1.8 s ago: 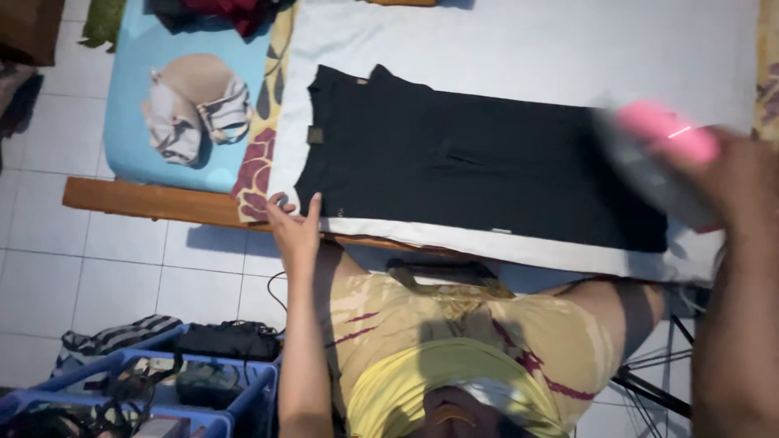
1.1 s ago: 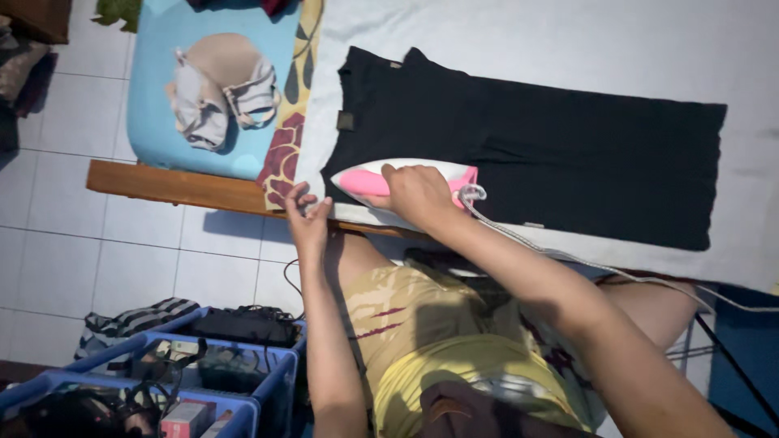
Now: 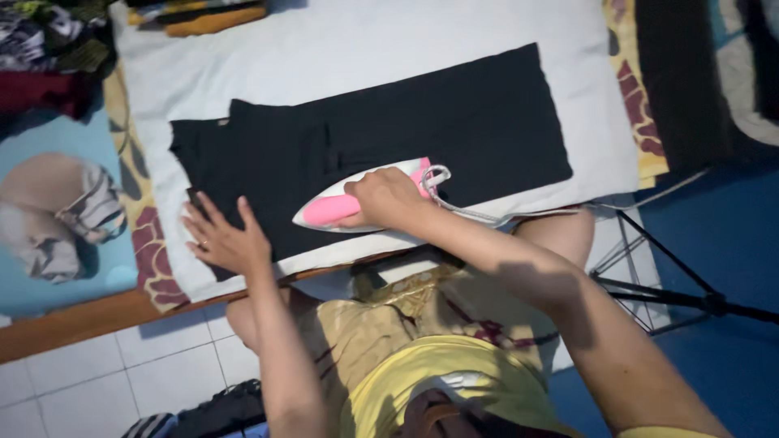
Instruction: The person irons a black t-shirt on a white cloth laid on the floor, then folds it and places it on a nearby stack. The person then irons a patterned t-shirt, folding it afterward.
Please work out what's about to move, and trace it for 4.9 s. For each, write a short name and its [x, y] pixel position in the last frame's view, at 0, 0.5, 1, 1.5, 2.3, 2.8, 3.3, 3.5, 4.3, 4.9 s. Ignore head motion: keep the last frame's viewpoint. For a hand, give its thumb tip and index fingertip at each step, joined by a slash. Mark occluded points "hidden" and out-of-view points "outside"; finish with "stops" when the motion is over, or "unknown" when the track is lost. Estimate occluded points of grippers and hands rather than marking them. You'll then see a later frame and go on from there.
pink and white iron: [365, 201] [545, 158] [395, 200] [575, 145] [581, 96] stops
black printed t-shirt: [371, 152] [371, 152] [371, 152] [371, 152] [371, 152] [376, 152] [359, 168] [361, 163] [356, 165] [348, 168]
left hand: [242, 197]/[198, 191] [240, 199]/[197, 193] [237, 200]/[196, 193] [233, 206]/[192, 198] [226, 215]/[184, 208] [287, 186]/[302, 174] [208, 186]/[240, 217] [235, 193]/[230, 204] [263, 266]/[253, 256] [246, 282]/[238, 274]
right hand: [339, 228]/[355, 197] [524, 179]/[549, 159] [367, 229]/[386, 200] [566, 147]/[592, 132] [614, 111]/[642, 116] [315, 129]/[333, 103] [338, 244]/[321, 246] [336, 224]/[315, 223] [330, 235]/[326, 223] [343, 225]/[342, 213]

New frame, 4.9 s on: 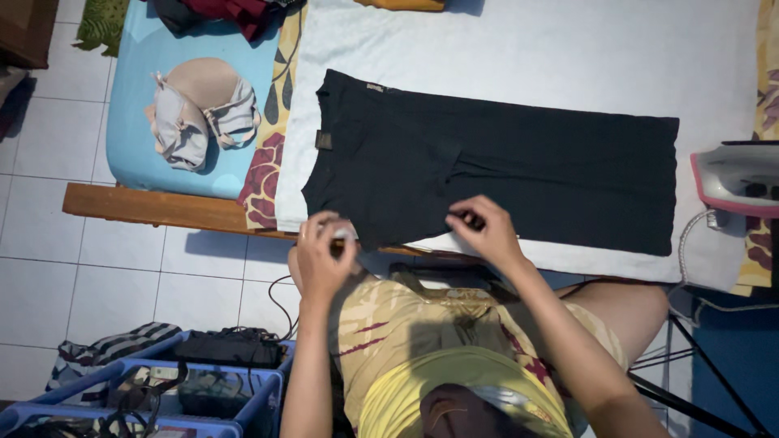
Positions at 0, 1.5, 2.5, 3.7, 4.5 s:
pink and white iron: [742, 178] [742, 178] [742, 178] [742, 178] [508, 174]
left hand: [350, 236]/[346, 225] [343, 134]/[336, 129] [312, 206]/[299, 199] [365, 225]/[340, 148] [319, 152]/[300, 140]
right hand: [451, 219]/[452, 207] [455, 136]/[462, 146] [378, 201]/[374, 165] [639, 206]/[663, 191] [528, 171]/[543, 158]

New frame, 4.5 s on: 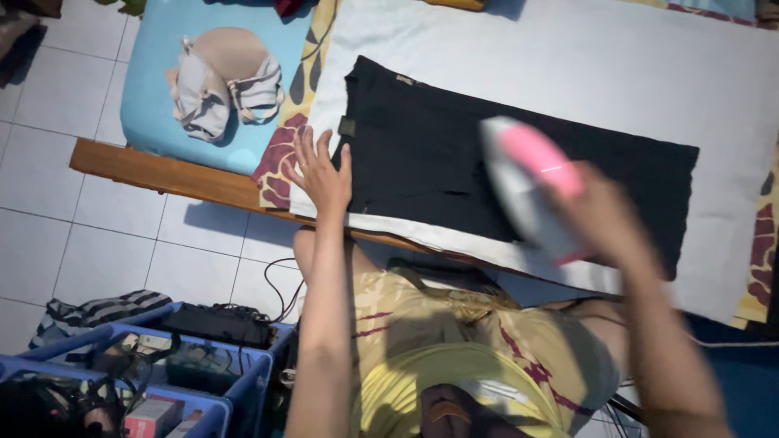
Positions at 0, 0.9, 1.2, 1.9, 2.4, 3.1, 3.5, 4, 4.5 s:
pink and white iron: [536, 189] [391, 174] [421, 204] [453, 181] [503, 197] outside [772, 235] stops
black printed t-shirt: [511, 170] [511, 170] [511, 170] [511, 170] [511, 170] [511, 170] [511, 170] [516, 182] [452, 154]
left hand: [345, 147]/[327, 132] [338, 150]/[323, 130] [337, 152]/[323, 130] [339, 152]/[325, 129] [335, 157]/[320, 136] [470, 215]/[477, 196] [527, 229]/[537, 208] [559, 219]/[551, 176] [363, 130]/[403, 119]
right hand: [552, 189]/[566, 179] [381, 150]/[400, 152] [412, 195]/[430, 189] [446, 156]/[467, 161] [509, 176]/[523, 178] outside [748, 254]/outside [678, 207]/[684, 204] [410, 137]/[447, 86]

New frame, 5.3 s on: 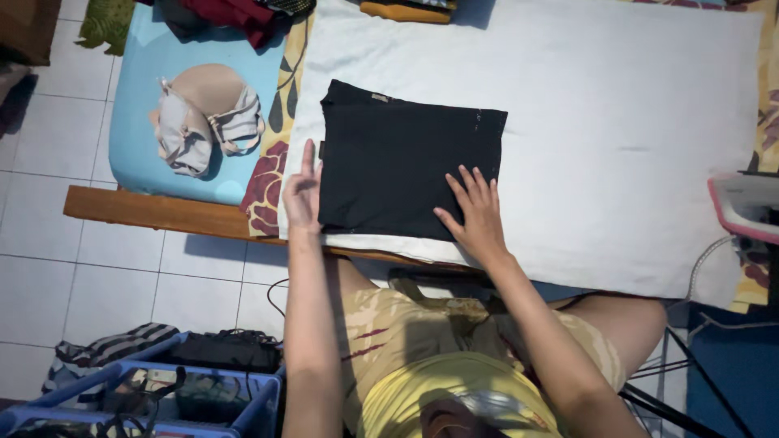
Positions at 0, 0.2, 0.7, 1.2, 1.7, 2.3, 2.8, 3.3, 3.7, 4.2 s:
pink and white iron: [749, 204] [749, 204] [749, 204] [749, 204] [749, 204] outside [584, 199] [358, 216] [364, 222] [485, 231]
black printed t-shirt: [411, 168] [407, 163] [411, 166] [392, 168] stops
left hand: [311, 176]/[316, 143] [327, 138]/[314, 121] [328, 114]/[316, 82] [400, 154]/[380, 123] [331, 181]/[310, 178] [312, 234]/[296, 237] [311, 243]/[303, 244] [285, 241]/[290, 239] [251, 259]/[253, 249] [341, 191]/[329, 170]
right hand: [437, 207]/[450, 173] [440, 187]/[451, 159] [423, 196]/[438, 158] [448, 147]/[467, 120] [445, 237]/[471, 199] outside [569, 218]/[584, 195] [320, 251]/[341, 222] [331, 260]/[356, 232] [450, 249]/[476, 229]

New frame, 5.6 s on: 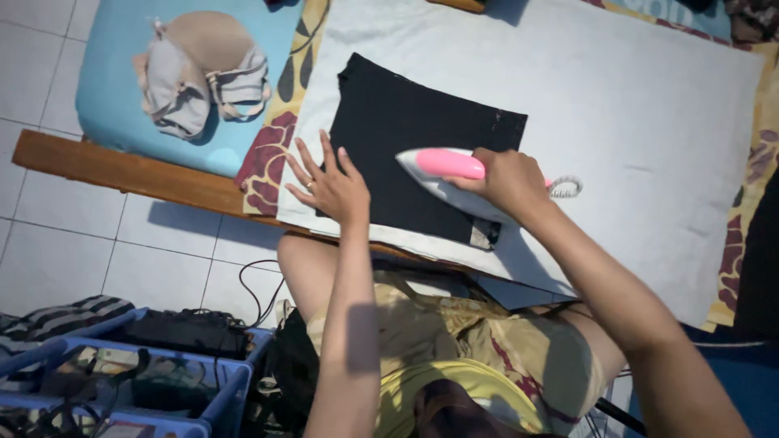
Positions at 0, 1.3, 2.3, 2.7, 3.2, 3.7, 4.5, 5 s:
pink and white iron: [469, 180] [621, 187] [621, 187] [618, 193] [481, 204] [445, 158] [515, 210] [587, 212]
black printed t-shirt: [420, 148] [427, 153] [503, 158] stops
left hand: [341, 149]/[322, 129] [453, 177]/[421, 151] [385, 135]/[365, 116] [393, 126]/[358, 97] [341, 145]/[317, 123] [313, 152]/[283, 134] [363, 187]/[345, 163] [450, 136]/[425, 107]
right hand: [451, 176]/[478, 159] [499, 162]/[510, 167] [606, 224]/[632, 206] [623, 188]/[637, 184] [461, 188]/[481, 184] [428, 137]/[447, 138] [503, 207]/[520, 200] [591, 191]/[603, 204]

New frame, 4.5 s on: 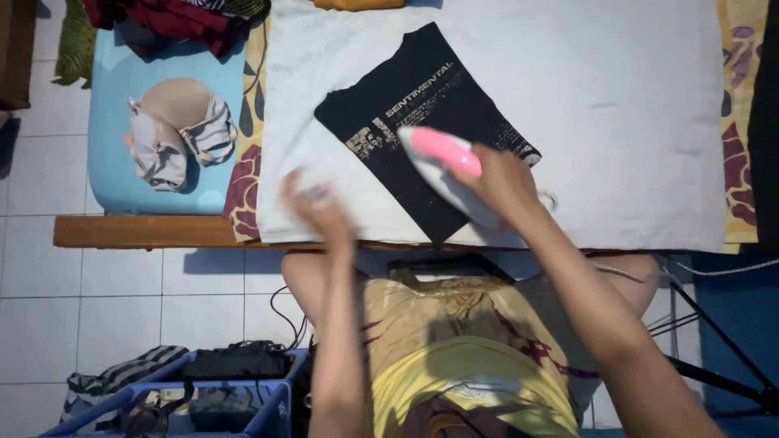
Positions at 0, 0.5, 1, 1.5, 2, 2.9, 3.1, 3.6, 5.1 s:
pink and white iron: [460, 174] [545, 155] [461, 140] [455, 118] [478, 93] [510, 141] [544, 149] [730, 42] outside
black printed t-shirt: [426, 131] [426, 131] [426, 131] [426, 131] [426, 131] [426, 131] [426, 131] [426, 131] [576, 224]
left hand: [324, 191]/[301, 175] [394, 121]/[362, 101] [357, 129]/[335, 107] [353, 131]/[331, 109] [353, 133]/[332, 109] [350, 130]/[329, 107] [350, 130]/[328, 108] [347, 132]/[326, 110] [499, 171]/[522, 166]
right hand: [446, 175]/[468, 163] [542, 133]/[564, 142] [450, 139]/[469, 122] [439, 103]/[465, 105] [469, 79]/[494, 76] [501, 126]/[526, 134] [541, 130]/[564, 137] [713, 65]/[735, 60] [633, 255]/[699, 211]

